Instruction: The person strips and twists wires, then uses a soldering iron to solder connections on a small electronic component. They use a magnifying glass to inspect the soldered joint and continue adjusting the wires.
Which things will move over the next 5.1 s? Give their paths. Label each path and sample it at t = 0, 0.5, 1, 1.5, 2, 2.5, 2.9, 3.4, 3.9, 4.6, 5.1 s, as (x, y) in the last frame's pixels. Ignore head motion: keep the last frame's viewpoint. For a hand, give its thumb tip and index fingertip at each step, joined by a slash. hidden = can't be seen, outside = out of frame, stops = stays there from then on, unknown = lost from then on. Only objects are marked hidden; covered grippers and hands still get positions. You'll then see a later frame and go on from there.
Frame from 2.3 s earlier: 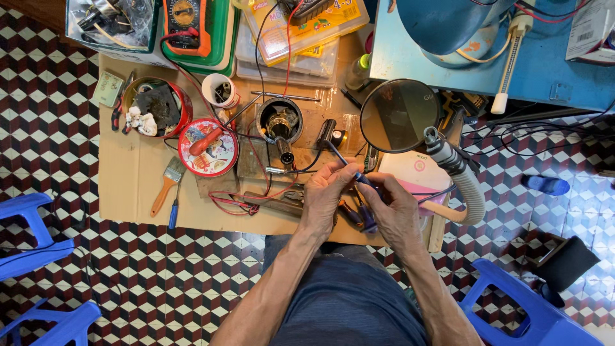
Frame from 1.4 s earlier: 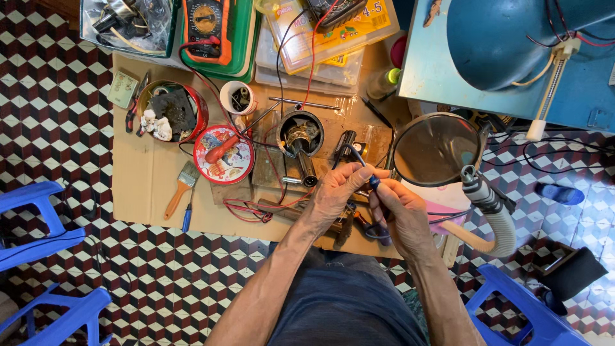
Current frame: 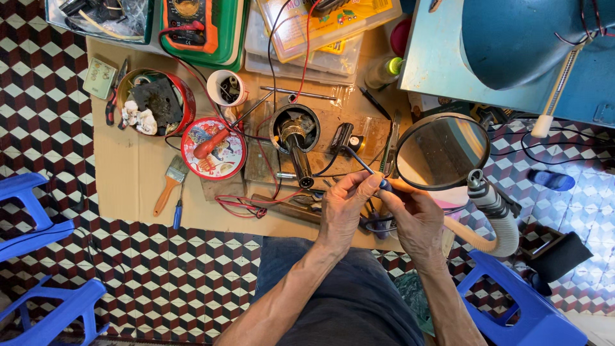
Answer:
dark cable with blue connector: (383, 185) (385, 189) (388, 193) (387, 192) (384, 194) (384, 192) (376, 177) (373, 175) (369, 177) (354, 182) (351, 180)
left hand: (372, 181)/(379, 177) (377, 188)/(381, 183) (375, 189)/(382, 186) (376, 199)/(379, 189) (376, 200)/(376, 189) (375, 195)/(377, 183) (360, 171)/(370, 162) (356, 165)/(363, 153) (353, 168)/(362, 157) (355, 195)/(356, 173) (343, 196)/(340, 178)
right hand: (385, 197)/(391, 183) (394, 193)/(383, 197) (401, 194)/(384, 204) (394, 201)/(390, 190) (392, 203)/(385, 196) (397, 190)/(382, 195) (390, 180)/(377, 169) (402, 181)/(378, 179) (380, 191)/(369, 189) (369, 168)/(359, 166) (375, 166)/(370, 170)

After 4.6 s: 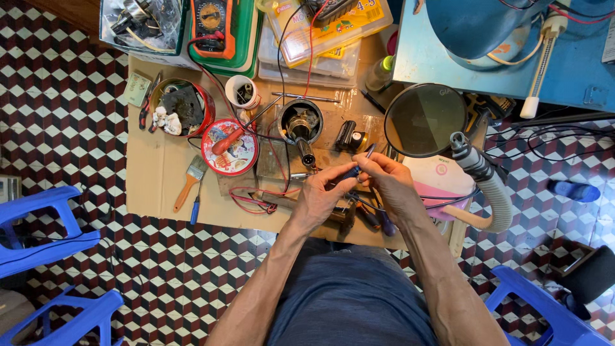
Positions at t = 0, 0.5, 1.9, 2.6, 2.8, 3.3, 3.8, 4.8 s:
dark cable with blue connector: (353, 172) (350, 171) (343, 181) stops
left hand: (352, 182)/(353, 164) (343, 184)/(339, 169) (322, 184)/(332, 181) (326, 187)/(331, 178) (329, 191)/(330, 181) (331, 186)/(328, 180) (344, 185)/(340, 176) (344, 190)/(342, 180)
right hand: (365, 159)/(357, 159) (372, 159)/(368, 163) (365, 172)/(358, 178) (370, 167)/(362, 174) (369, 168)/(365, 172) (359, 173)/(362, 171) (360, 175)/(362, 169) (373, 169)/(363, 172)

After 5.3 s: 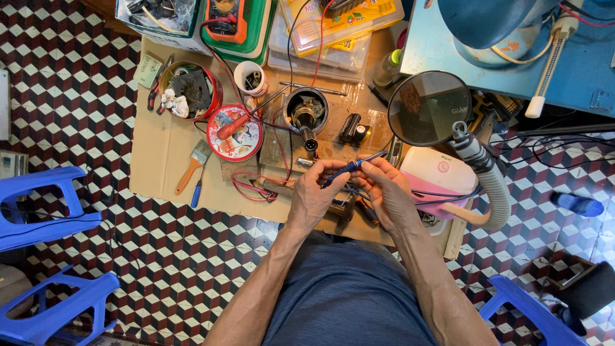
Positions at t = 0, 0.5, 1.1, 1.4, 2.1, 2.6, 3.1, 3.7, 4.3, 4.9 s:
dark cable with blue connector: (349, 168) (354, 163) (380, 134) (387, 140) (395, 179) (345, 197) (333, 192) (368, 196) (390, 189) (418, 196)
left hand: (346, 175)/(344, 167) (354, 171)/(350, 163) (373, 140)/(369, 128) (378, 151)/(380, 128) (369, 181)/(375, 166) (333, 212)/(340, 191) (323, 205)/(335, 196) (280, 198)/(278, 203) (313, 166)/(316, 155) (306, 168)/(306, 163)
right hand: (368, 165)/(363, 161) (377, 161)/(374, 159) (409, 135)/(402, 131) (413, 143)/(408, 137) (423, 190)/(417, 185) (374, 196)/(371, 196) (348, 192)/(338, 187) (371, 193)/(370, 186) (390, 191)/(387, 188) (420, 200)/(415, 195)

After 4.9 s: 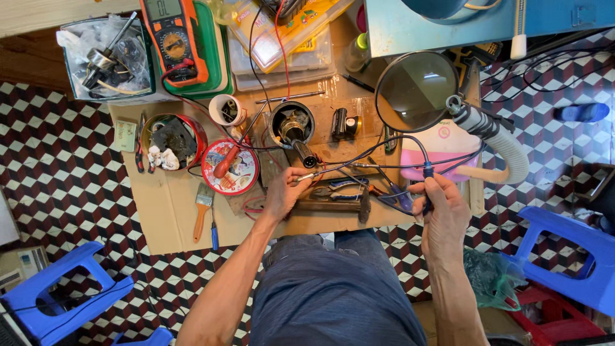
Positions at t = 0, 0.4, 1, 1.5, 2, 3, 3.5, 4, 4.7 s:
dark cable with blue connector: (429, 174) (441, 175) (439, 171) (415, 173) (426, 183) (385, 160) (385, 156) (388, 156) (391, 156)
left hand: (309, 179)/(307, 173) (303, 169)/(310, 170) (300, 168)/(311, 165) (295, 168)/(308, 164) (287, 168)/(297, 172) (372, 152)/(376, 153) (369, 146)/(370, 146) (362, 144)/(370, 142) (368, 145)/(376, 143)
right hand: (433, 180)/(426, 175) (448, 180)/(439, 177) (445, 177)/(436, 173) (423, 180)/(415, 174) (443, 188)/(423, 187) (393, 170)/(388, 156) (397, 164)/(390, 155) (401, 160)/(386, 158) (404, 156)/(387, 157)

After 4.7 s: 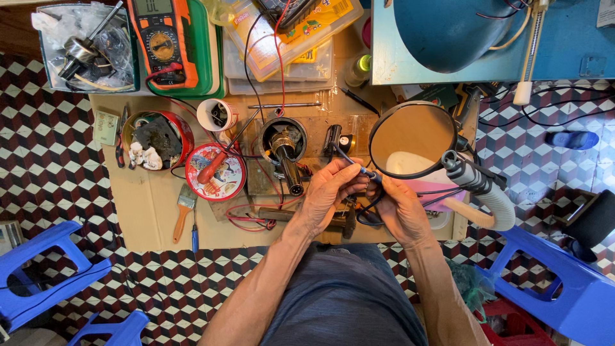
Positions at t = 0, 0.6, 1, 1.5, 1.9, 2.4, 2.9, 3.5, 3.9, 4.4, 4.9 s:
left hand: (351, 166)/(360, 162) (354, 168)/(363, 167) (355, 169)/(362, 167) (355, 170)/(362, 168) (354, 173)/(362, 171) (356, 177)/(359, 163) (367, 180)/(364, 172) (365, 178)/(361, 171) (339, 157)/(358, 158) (343, 157)/(359, 151) (356, 174)/(371, 174)
right hand: (388, 178)/(370, 175) (389, 179)/(373, 177) (390, 179)/(374, 177) (391, 178)/(375, 176) (391, 179)/(374, 177) (386, 175)/(369, 174) (379, 175)/(369, 169) (377, 175)/(371, 169) (380, 182)/(372, 170) stops

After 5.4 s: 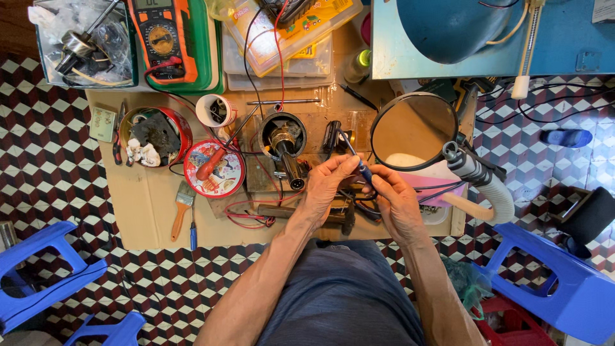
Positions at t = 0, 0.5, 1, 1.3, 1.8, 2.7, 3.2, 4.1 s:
dark cable with blue connector: (365, 172) (369, 173) (370, 172) (370, 171) (373, 175) (375, 177) (373, 171) (375, 190)
left hand: (351, 161)/(360, 158) (357, 167)/(366, 164) (359, 167)/(363, 169) (360, 166)/(364, 166) (362, 169)/(366, 165) (365, 168)/(364, 171) (362, 164)/(361, 167) (349, 167)/(353, 159)
right hand: (378, 179)/(370, 170) (382, 177)/(373, 168) (378, 177)/(370, 172) (381, 173)/(370, 171) (386, 174)/(371, 174) (388, 170)/(369, 176) (368, 176)/(375, 166) (370, 197)/(373, 188)

